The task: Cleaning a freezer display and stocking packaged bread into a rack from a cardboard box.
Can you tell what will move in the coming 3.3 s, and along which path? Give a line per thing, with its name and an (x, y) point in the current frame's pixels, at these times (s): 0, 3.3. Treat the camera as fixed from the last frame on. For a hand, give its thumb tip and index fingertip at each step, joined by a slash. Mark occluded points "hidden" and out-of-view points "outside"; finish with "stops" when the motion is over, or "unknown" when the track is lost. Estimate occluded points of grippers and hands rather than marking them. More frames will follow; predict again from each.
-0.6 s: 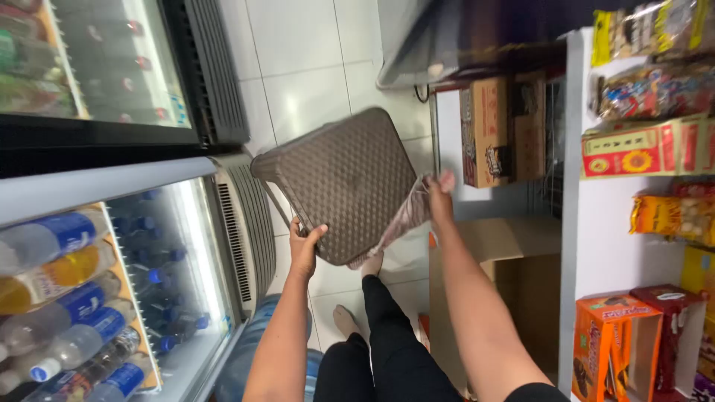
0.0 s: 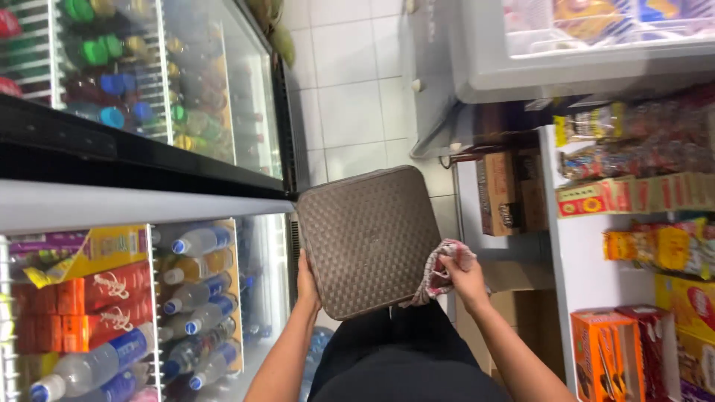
brown plastic stool: (369, 240) (358, 90)
red checkered cloth: (441, 268) outside
left hand: (302, 251)/(322, 248) (312, 102)/(310, 95)
right hand: (445, 255)/(446, 248) outside

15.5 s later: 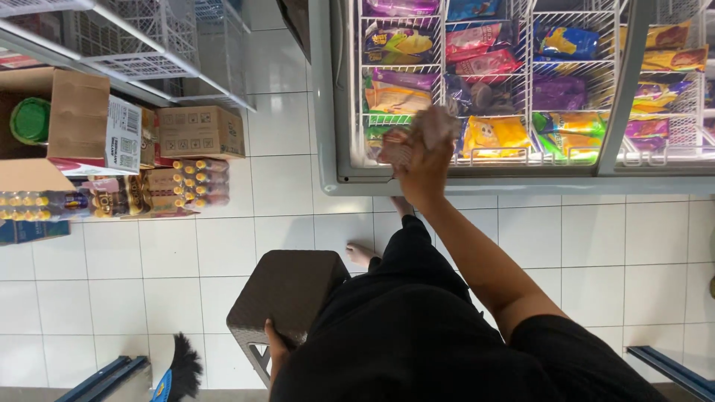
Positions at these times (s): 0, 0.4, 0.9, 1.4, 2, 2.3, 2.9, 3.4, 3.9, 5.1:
brown plastic stool: (285, 299) (280, 324) (282, 328) (283, 332) (227, 362) (192, 331) (112, 325) (98, 322) (151, 275) (174, 237)
red checkered cloth: (416, 136) (358, 74) (366, 191) (445, 172) (298, 259) (248, 257) (193, 278) (171, 302) (221, 275) (240, 250)
left hand: (266, 326)/(285, 323) (263, 396)/(285, 387) unknown
right hand: (394, 167)/(418, 130) (365, 96)/(369, 73) (382, 202)/(377, 189) (445, 186)/(446, 170) (288, 243)/(302, 242) (212, 262)/(227, 241) (154, 291)/(177, 278) (131, 299)/(167, 288) (189, 259)/(220, 253) (220, 250)/(223, 249)

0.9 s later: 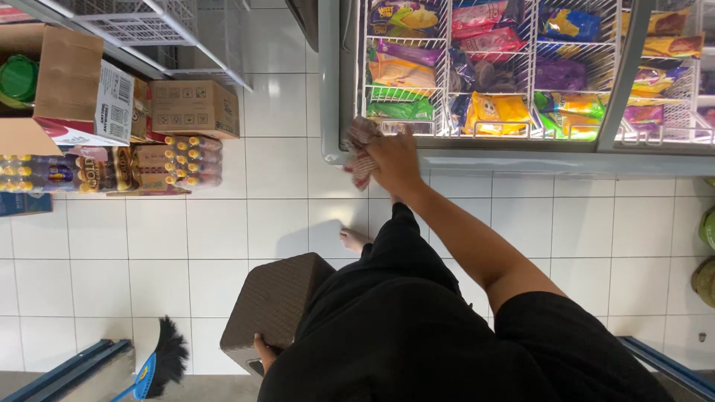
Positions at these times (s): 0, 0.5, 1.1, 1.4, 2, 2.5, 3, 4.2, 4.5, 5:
brown plastic stool: (269, 299) (270, 304) (210, 331) (173, 295) (86, 289) (71, 289) (130, 242) (159, 206) (154, 219) (123, 166)
red checkered cloth: (362, 151) (442, 134) (289, 223) (236, 221) (178, 245) (154, 271) (208, 246) (228, 224) (212, 163) (200, 31)
right hand: (377, 163)/(373, 149) (442, 149)/(443, 132) (279, 206)/(294, 206) (199, 224)/(215, 207) (136, 257)/(161, 247) (110, 266)/(150, 259) (174, 228)/(207, 225) (207, 222)/(211, 222) (193, 151)/(205, 153) (189, 14)/(201, 3)

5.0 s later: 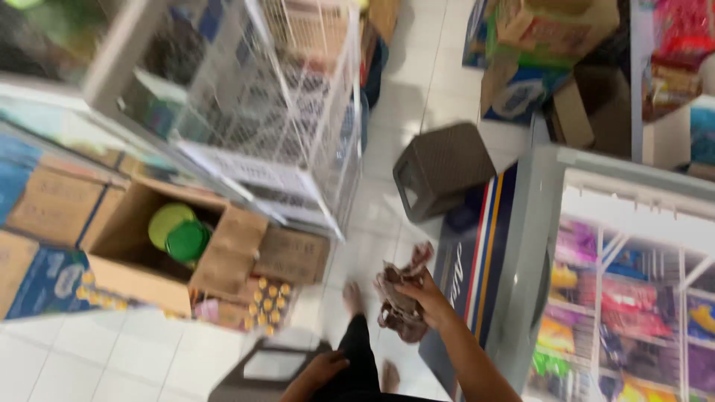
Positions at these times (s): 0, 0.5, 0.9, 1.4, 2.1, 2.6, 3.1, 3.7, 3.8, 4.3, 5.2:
red checkered cloth: (402, 296) (448, 188) (402, 43) (381, 19) (374, 34) outside outside outside outside outside outside
left hand: (346, 358)/(343, 348) (309, 177)/(326, 158) (335, 62)/(333, 44) (375, 57)/(371, 58) (327, 41)/(328, 36) outside outside outside outside outside outside
right hand: (401, 284)/(405, 265) (468, 161)/(451, 164) (424, 24)/(416, 18) outside (376, 20)/(371, 21) outside outside outside outside outside outside

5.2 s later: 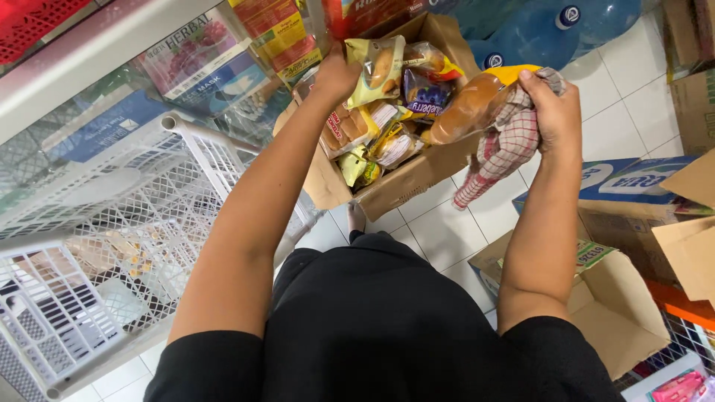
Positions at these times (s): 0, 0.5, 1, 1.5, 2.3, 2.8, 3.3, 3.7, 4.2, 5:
red checkered cloth: (508, 140) (421, 189) (264, 266) (210, 299) (292, 345) (131, 385) (133, 332) (181, 398) (79, 385) (298, 301)
yellow-edged pack of bread rolls: (475, 104) (380, 125) (283, 161) (208, 202) (260, 229) (188, 253) (183, 301) (174, 303) (93, 290) (86, 245)
left hand: (358, 61)/(340, 45) (372, 170)/(365, 108) (247, 242)/(268, 209) (146, 268)/(148, 221) (124, 359)/(50, 319) (155, 291)/(144, 248) (133, 360)/(123, 295) outside (27, 348)/(39, 311) (22, 257)/(10, 245)
right hand: (521, 75)/(518, 77) (437, 108)/(432, 97) (219, 291)/(172, 264) (179, 332)/(127, 314) (232, 283)/(239, 232) (144, 379)/(62, 381) (94, 318)/(71, 284) (113, 371)/(96, 280) outside (284, 256)/(273, 249)

